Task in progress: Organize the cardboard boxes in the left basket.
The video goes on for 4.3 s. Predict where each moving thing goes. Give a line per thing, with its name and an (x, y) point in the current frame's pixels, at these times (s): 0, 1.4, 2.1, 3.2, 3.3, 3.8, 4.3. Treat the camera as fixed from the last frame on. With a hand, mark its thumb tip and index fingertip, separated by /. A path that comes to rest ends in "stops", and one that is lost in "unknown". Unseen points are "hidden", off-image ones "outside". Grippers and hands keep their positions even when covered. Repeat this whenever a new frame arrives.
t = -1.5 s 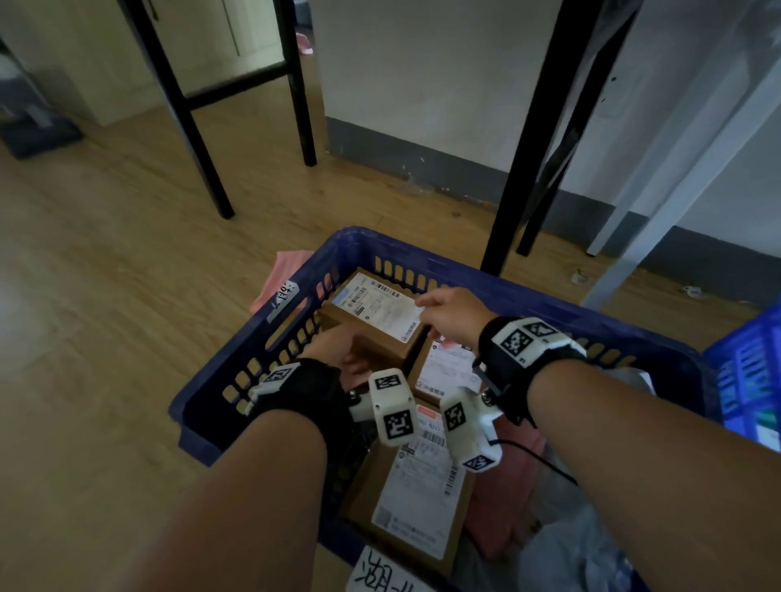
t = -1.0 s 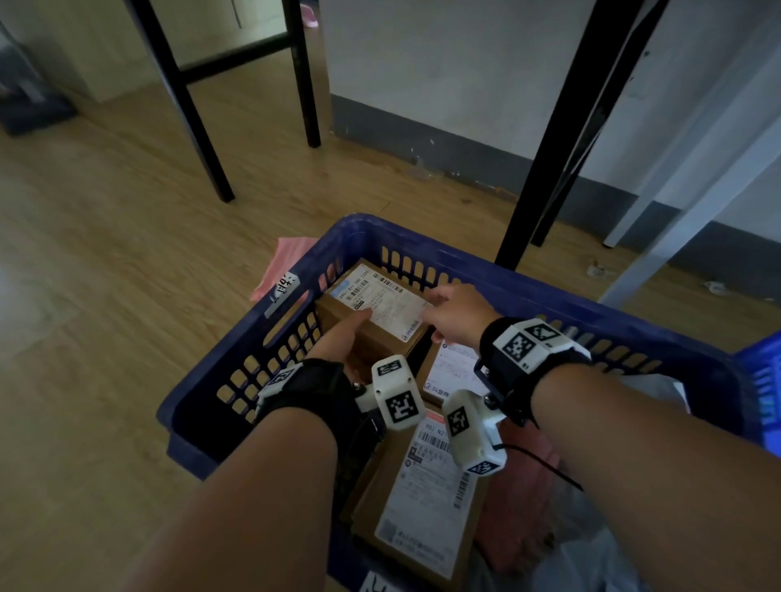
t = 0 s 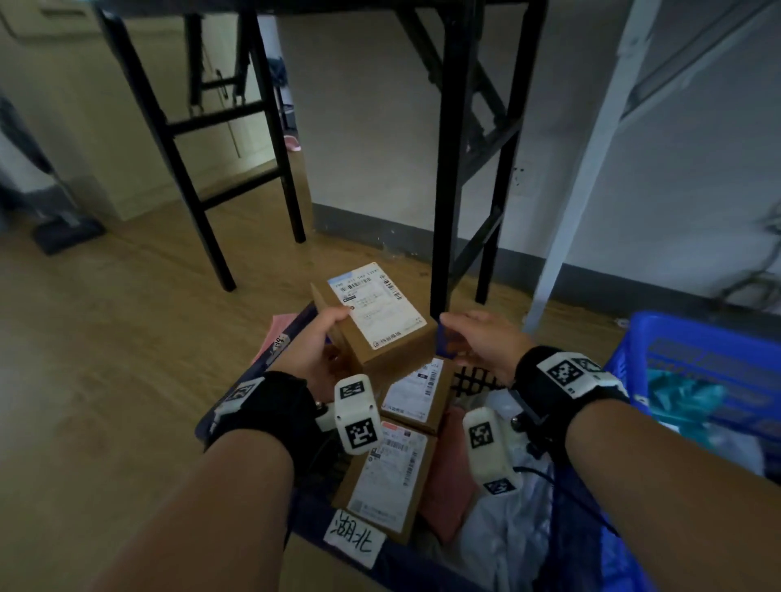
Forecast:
cardboard box with blue-marked label: (376, 317) (501, 361) (772, 410) outside outside outside outside
left hand: (356, 316)/(361, 331) (464, 338)/(469, 347) (648, 384)/(634, 387) outside outside outside outside
right hand: (437, 314)/(437, 326) (535, 339)/(517, 352) outside/(766, 400) outside outside outside outside

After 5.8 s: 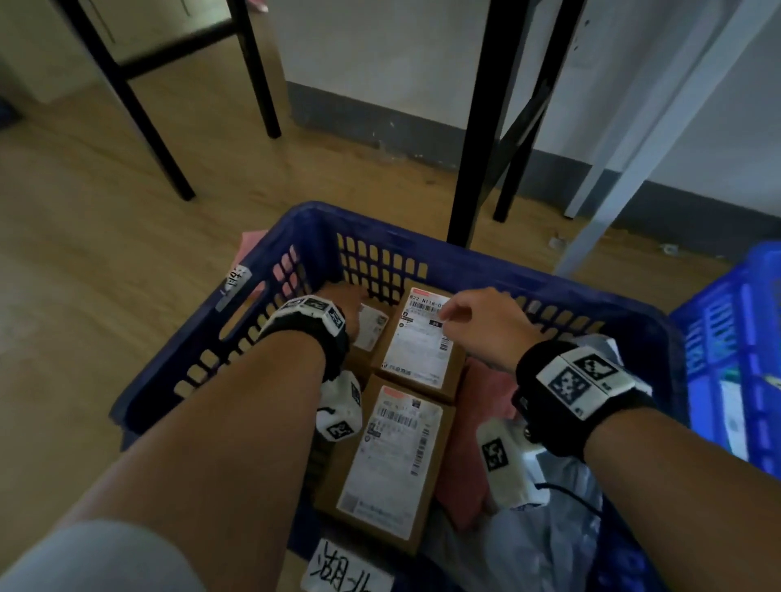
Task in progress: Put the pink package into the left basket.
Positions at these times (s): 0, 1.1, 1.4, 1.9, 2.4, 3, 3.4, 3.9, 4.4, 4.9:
small cardboard box with white label: (366, 330) (356, 337) (362, 337) (366, 332) (350, 290) (536, 320) (546, 262) (530, 368) (539, 370) (547, 374)
left hand: (365, 333)/(365, 324) (334, 350)/(354, 287) (353, 358)/(367, 297) (351, 369)/(366, 299) (339, 341)/(362, 242) (458, 366)/(537, 201) (429, 190)/(440, 214) (490, 261)/(484, 265) (500, 270)/(496, 281) (512, 280)/(514, 293)
right hand: (445, 317)/(435, 316) (432, 361)/(431, 333) (432, 353)/(430, 333) (430, 352)/(434, 336) (435, 339)/(440, 321) (541, 280)/(524, 287) (589, 306)/(553, 291) (556, 304)/(531, 317) (570, 318)/(534, 320) (577, 318)/(544, 325)

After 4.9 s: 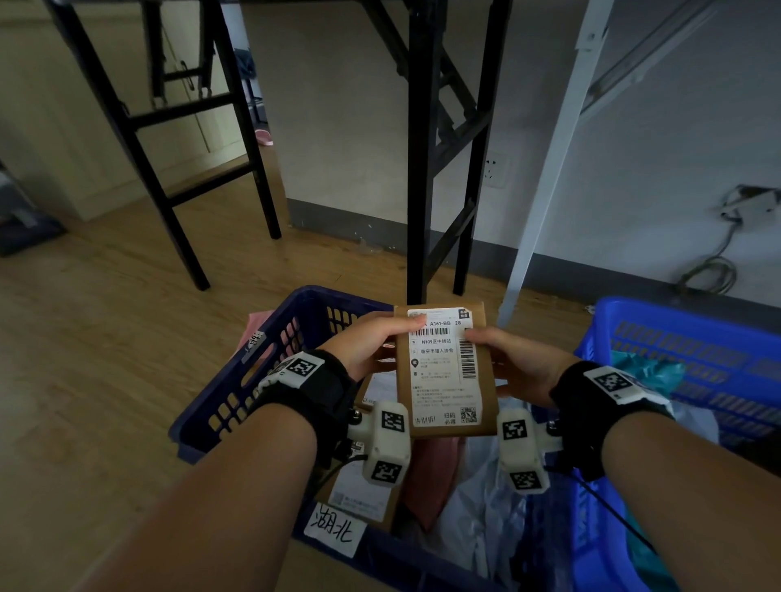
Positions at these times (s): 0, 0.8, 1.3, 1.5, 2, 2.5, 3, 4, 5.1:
small cardboard box with white label: (444, 369) (458, 401) (471, 413) (450, 399) stops
cardboard box with red-marked label: (393, 381) (393, 381) (393, 381) (393, 381) (393, 381) (393, 381) (393, 381) (393, 381) (351, 363)
long cardboard box with red-marked label: (360, 488) (360, 488) (371, 470) (372, 469) (374, 470) (360, 467) (349, 454) (335, 445) (303, 416)
left hand: (426, 321)/(434, 331) (357, 367)/(357, 368) (359, 412)/(354, 420) (374, 414)/(359, 429) (369, 397)/(366, 422) (377, 401)/(376, 425) (354, 402)/(359, 416) (350, 401)/(350, 411) (334, 364)/(343, 377)
right hand: (460, 338)/(455, 350) (466, 377)/(475, 385) (487, 384)/(500, 389) (448, 348)/(457, 348) (409, 442)/(402, 455) (385, 429)/(388, 438) (361, 435)/(365, 437) (363, 421)/(356, 432) (360, 354)/(355, 372)

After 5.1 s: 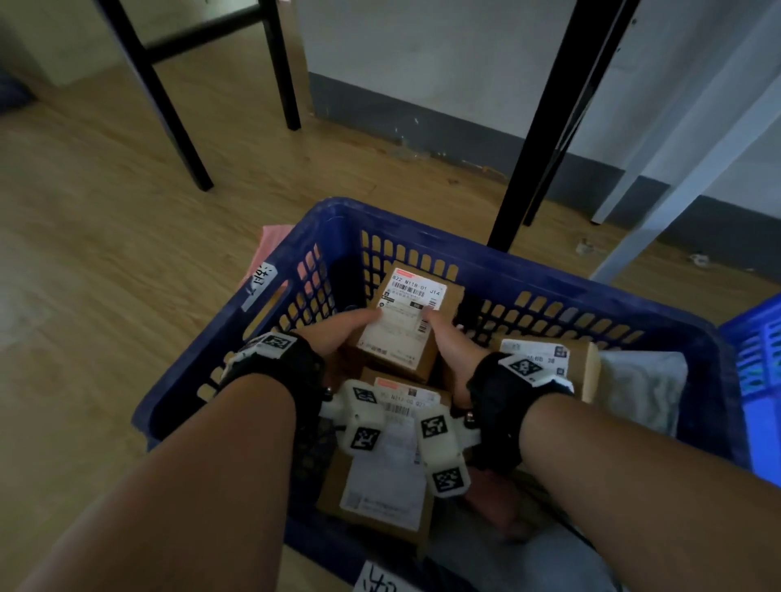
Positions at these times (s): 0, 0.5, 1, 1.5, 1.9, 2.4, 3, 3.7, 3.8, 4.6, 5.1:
small cardboard box with white label: (545, 363) (545, 363) (545, 363) (545, 363) (545, 363) (545, 363) (404, 389) (410, 394) (405, 389) (398, 432) (384, 481)
cardboard box with red-marked label: (406, 317) (349, 296) stops
long cardboard box with red-marked label: (388, 461) (388, 461) (388, 461) (385, 446) (367, 452) (302, 407) (287, 420) stops
left hand: (381, 315)/(391, 332) (326, 299)/(336, 299) (310, 307)/(318, 320) (379, 404)/(381, 420) (390, 395)/(387, 417) (335, 353)/(331, 377) (297, 345)/(279, 333) (329, 333)/(321, 336) (331, 336)/(324, 340) (333, 332)/(326, 334) (332, 333)/(328, 334)
right hand: (418, 304)/(406, 325) (366, 305)/(363, 319) (379, 304)/(387, 334) (418, 346)/(424, 377) (404, 381)/(375, 422) (336, 356)/(306, 391) (392, 393)/(380, 404) (417, 382)/(436, 361) (410, 393)/(437, 351) (403, 416)/(417, 402) (439, 491)/(429, 485)

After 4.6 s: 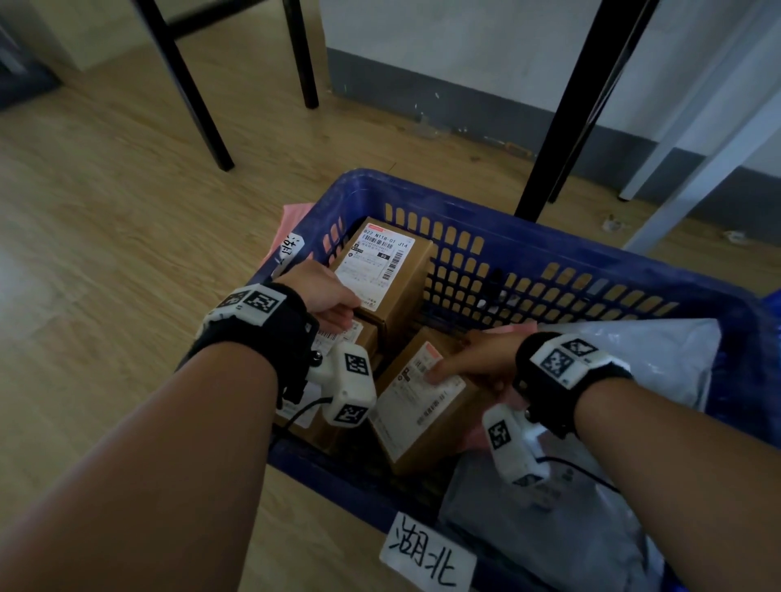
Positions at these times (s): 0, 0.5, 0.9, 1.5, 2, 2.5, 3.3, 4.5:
small cardboard box with white label: (425, 400) (412, 448) (413, 451) (473, 336) (418, 378) (394, 425) (404, 425) hidden
pink package: (506, 336) (506, 336) (506, 336) (506, 336) (506, 336) (506, 336) (540, 434) hidden
left hand: (359, 304)/(352, 306) (359, 305)/(354, 305) (359, 305)/(354, 304) (356, 302)/(350, 306) (357, 302)/(351, 303) (357, 302)/(349, 303) (357, 299)/(356, 306) outside
right hand: (430, 385)/(441, 374) (465, 459)/(453, 454) (438, 454)/(443, 444) (489, 343)/(488, 346) (436, 348)/(452, 344) (441, 375)/(451, 380) (521, 388)/(520, 383) outside

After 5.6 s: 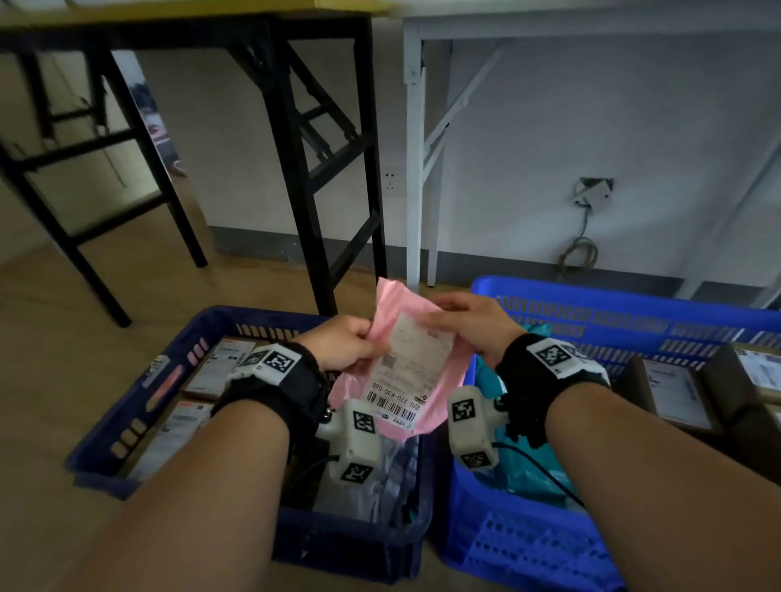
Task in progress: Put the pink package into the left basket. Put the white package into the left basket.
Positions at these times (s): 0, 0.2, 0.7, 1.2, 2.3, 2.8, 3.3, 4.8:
pink package: (406, 360) (400, 373) (392, 310) (390, 326) (344, 359) (214, 401) (263, 428) hidden
white plastic package: (378, 476) (378, 476) (378, 476) (378, 476) (378, 476) (378, 476) (378, 476) (364, 429)
left hand: (390, 347)/(390, 348) (386, 350)/(387, 348) (365, 312)/(363, 307) (357, 313)/(347, 297) (341, 362)/(329, 365) (183, 407)/(179, 402) (222, 432)/(224, 430) (333, 385)/(336, 385)
right hand: (412, 320)/(424, 304) (412, 350)/(418, 340) (427, 341)/(423, 330) (415, 367)/(419, 362) (369, 373)/(368, 368) (266, 404)/(258, 409) (310, 443)/(307, 443) (399, 347)/(412, 344)

